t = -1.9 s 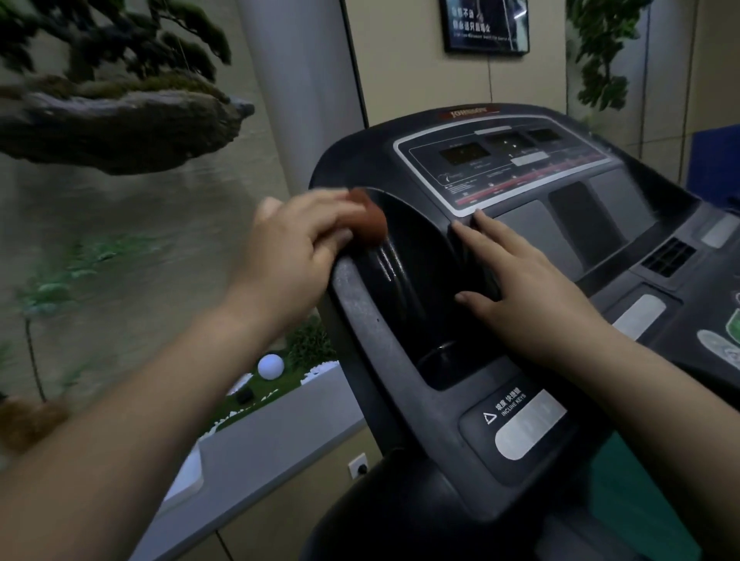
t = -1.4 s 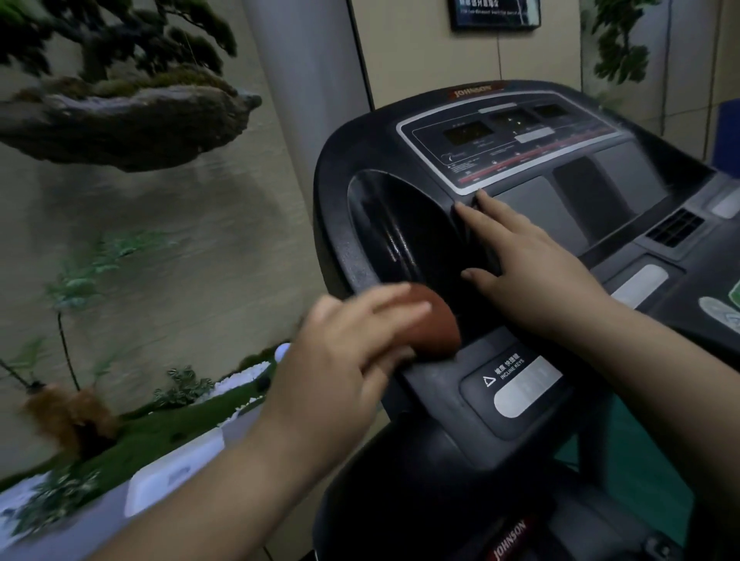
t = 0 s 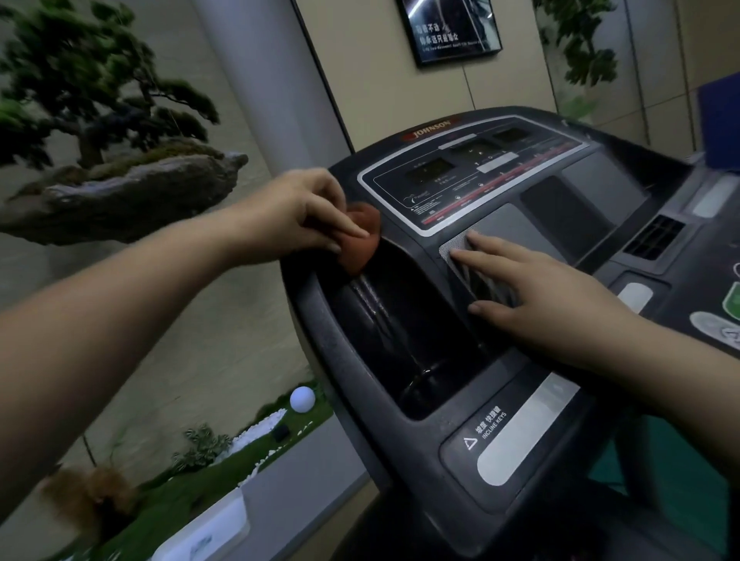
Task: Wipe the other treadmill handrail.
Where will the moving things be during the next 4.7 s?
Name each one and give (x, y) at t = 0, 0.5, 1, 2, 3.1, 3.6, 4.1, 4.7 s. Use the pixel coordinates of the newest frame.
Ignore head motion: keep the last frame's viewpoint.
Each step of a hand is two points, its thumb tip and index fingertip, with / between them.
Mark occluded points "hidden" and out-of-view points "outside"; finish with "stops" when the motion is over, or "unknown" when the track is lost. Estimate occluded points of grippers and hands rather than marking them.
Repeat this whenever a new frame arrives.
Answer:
reddish-brown cloth: (358, 239) (378, 254) (386, 314) (432, 355) (407, 388) (409, 387) (422, 389) (447, 387)
left hand: (340, 249)/(367, 226) (357, 264)/(388, 240) (384, 319)/(399, 309) (432, 356)/(449, 340) (395, 389)/(407, 379) (402, 381)/(416, 373) (414, 399)/(435, 389) (458, 386)/(481, 354)
right hand: (468, 304)/(445, 239) (462, 309)/(442, 239) (466, 309)/(444, 241) (467, 306)/(447, 242) (469, 305)/(446, 247) (470, 303)/(448, 247) (473, 303)/(450, 246) (492, 290)/(449, 253)

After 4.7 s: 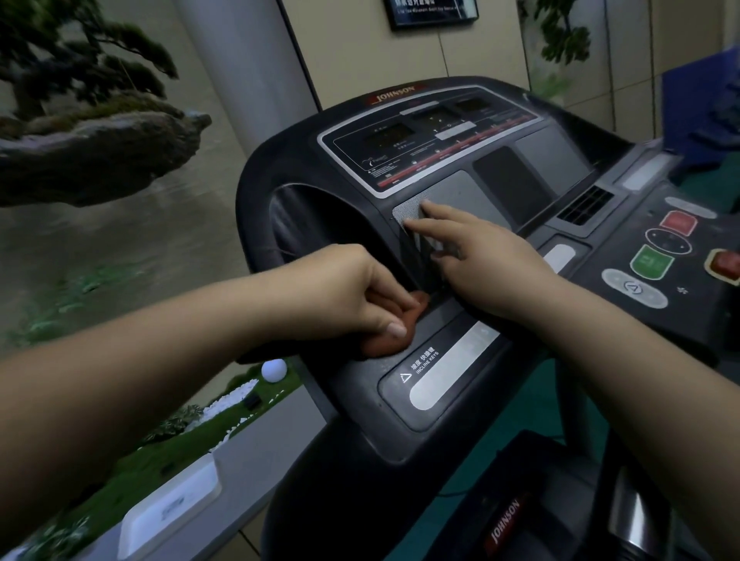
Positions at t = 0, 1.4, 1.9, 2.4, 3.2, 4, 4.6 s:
reddish-brown cloth: (391, 333) (366, 330) (370, 331) (354, 323) (368, 302) (341, 281) (305, 245)
left hand: (400, 332)/(423, 304) (355, 335)/(375, 328) (367, 325)/(383, 322) (342, 324)/(367, 319) (358, 303)/(383, 294) (336, 299)/(351, 271) (306, 266)/(311, 238)
right hand: (438, 249)/(400, 213) (462, 252)/(402, 214) (462, 251)/(401, 214) (460, 248)/(403, 212) (456, 250)/(401, 211) (452, 250)/(402, 213) (450, 250)/(402, 214)

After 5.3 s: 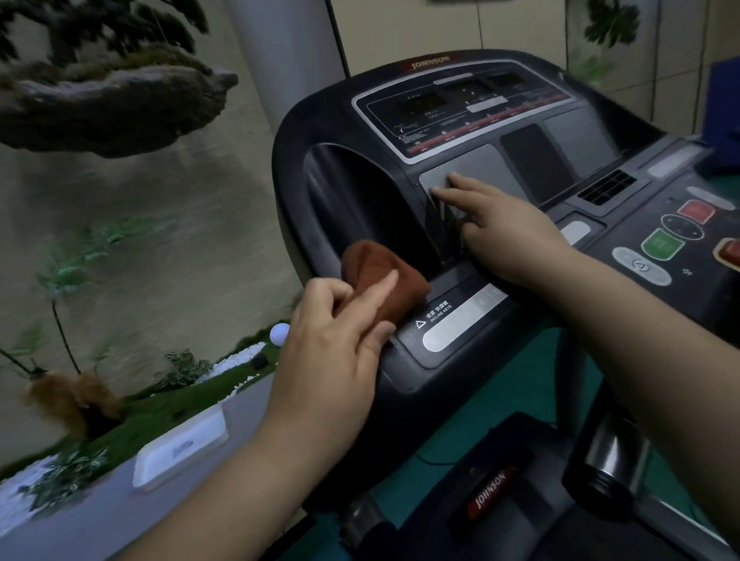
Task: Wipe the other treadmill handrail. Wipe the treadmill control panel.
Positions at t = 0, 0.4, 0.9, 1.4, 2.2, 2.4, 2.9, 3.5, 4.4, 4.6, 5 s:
reddish-brown cloth: (382, 281) (403, 345) (376, 365) (356, 408) outside hidden hidden hidden hidden hidden hidden
left hand: (385, 322)/(393, 274) (384, 387)/(422, 351) (374, 428)/(386, 356) (337, 463)/(348, 390) outside unknown
right hand: (470, 218)/(429, 178) (472, 218)/(430, 179) (463, 224)/(429, 189) (525, 379)/(465, 329) outside unknown

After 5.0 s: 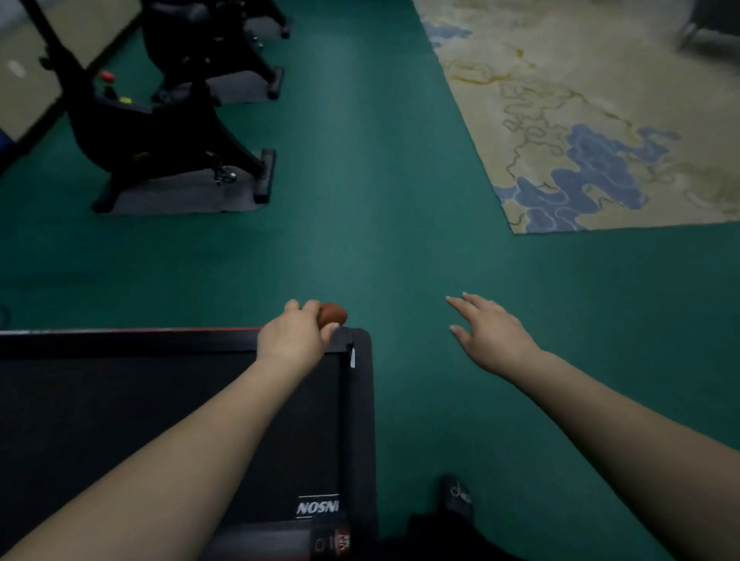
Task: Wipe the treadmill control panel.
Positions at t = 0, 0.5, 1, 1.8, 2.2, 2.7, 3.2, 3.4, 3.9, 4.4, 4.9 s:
reddish-brown cloth: (331, 316) (349, 249) (301, 166) (175, 105) (84, 111) outside outside outside outside outside outside
left hand: (334, 318)/(315, 310) (353, 250)/(332, 245) (303, 164)/(286, 163) (179, 101)/(157, 106) (87, 106)/(61, 113) outside outside outside outside outside outside
right hand: (452, 324)/(451, 293) (451, 229)/(444, 208) (374, 137)/(368, 123) (230, 74)/(216, 68) (133, 72)/(115, 67) outside outside outside outside outside outside

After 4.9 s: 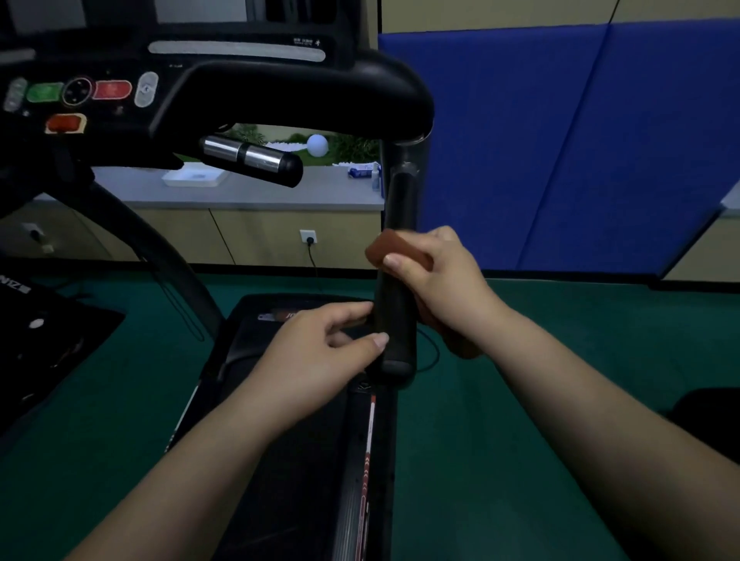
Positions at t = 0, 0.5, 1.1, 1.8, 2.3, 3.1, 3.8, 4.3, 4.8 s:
reddish-brown cloth: (405, 266) (403, 343) (416, 250) (406, 232) (409, 193) (404, 181) (413, 213) (425, 221) (420, 212)
left hand: (392, 340)/(389, 303) (392, 394)/(403, 319) (399, 322)/(389, 272) (404, 274)/(391, 232) (404, 262)/(394, 230) (417, 250)/(412, 202) (412, 254)/(406, 209) (411, 258)/(408, 212) (415, 249)/(406, 210)
right hand: (383, 255)/(381, 230) (376, 352)/(364, 317) (399, 238)/(394, 216) (392, 232)/(386, 213) (394, 182)/(393, 172) (394, 173)/(393, 161) (406, 211)/(400, 205) (420, 222)/(422, 199) (418, 204)/(414, 190)

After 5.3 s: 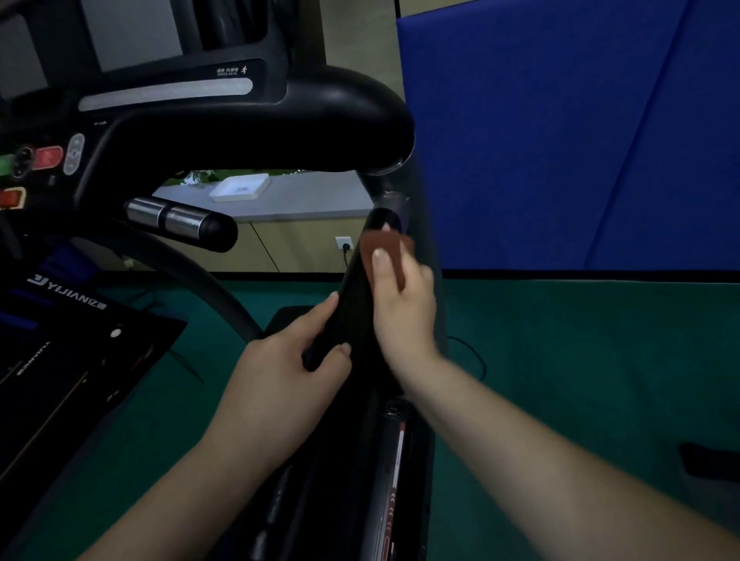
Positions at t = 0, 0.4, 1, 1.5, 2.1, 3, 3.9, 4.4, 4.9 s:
reddish-brown cloth: (384, 257) (386, 280) (393, 242) (392, 244) (396, 274) (390, 239) (366, 378) (354, 424) (341, 485)
left hand: (346, 346)/(345, 285) (347, 347)/(346, 287) (347, 347)/(348, 286) (348, 345)/(347, 286) (333, 336)/(343, 289) (339, 348)/(341, 296) (299, 439)/(315, 364) (277, 482)/(303, 399) (282, 473)/(306, 399)
right hand: (383, 251)/(379, 236) (383, 274)/(380, 256) (392, 231)/(384, 228) (392, 235)/(384, 233) (394, 263)/(386, 253) (386, 230)/(386, 221) (368, 369)/(374, 326) (349, 424)/(356, 369) (331, 490)/(339, 429)

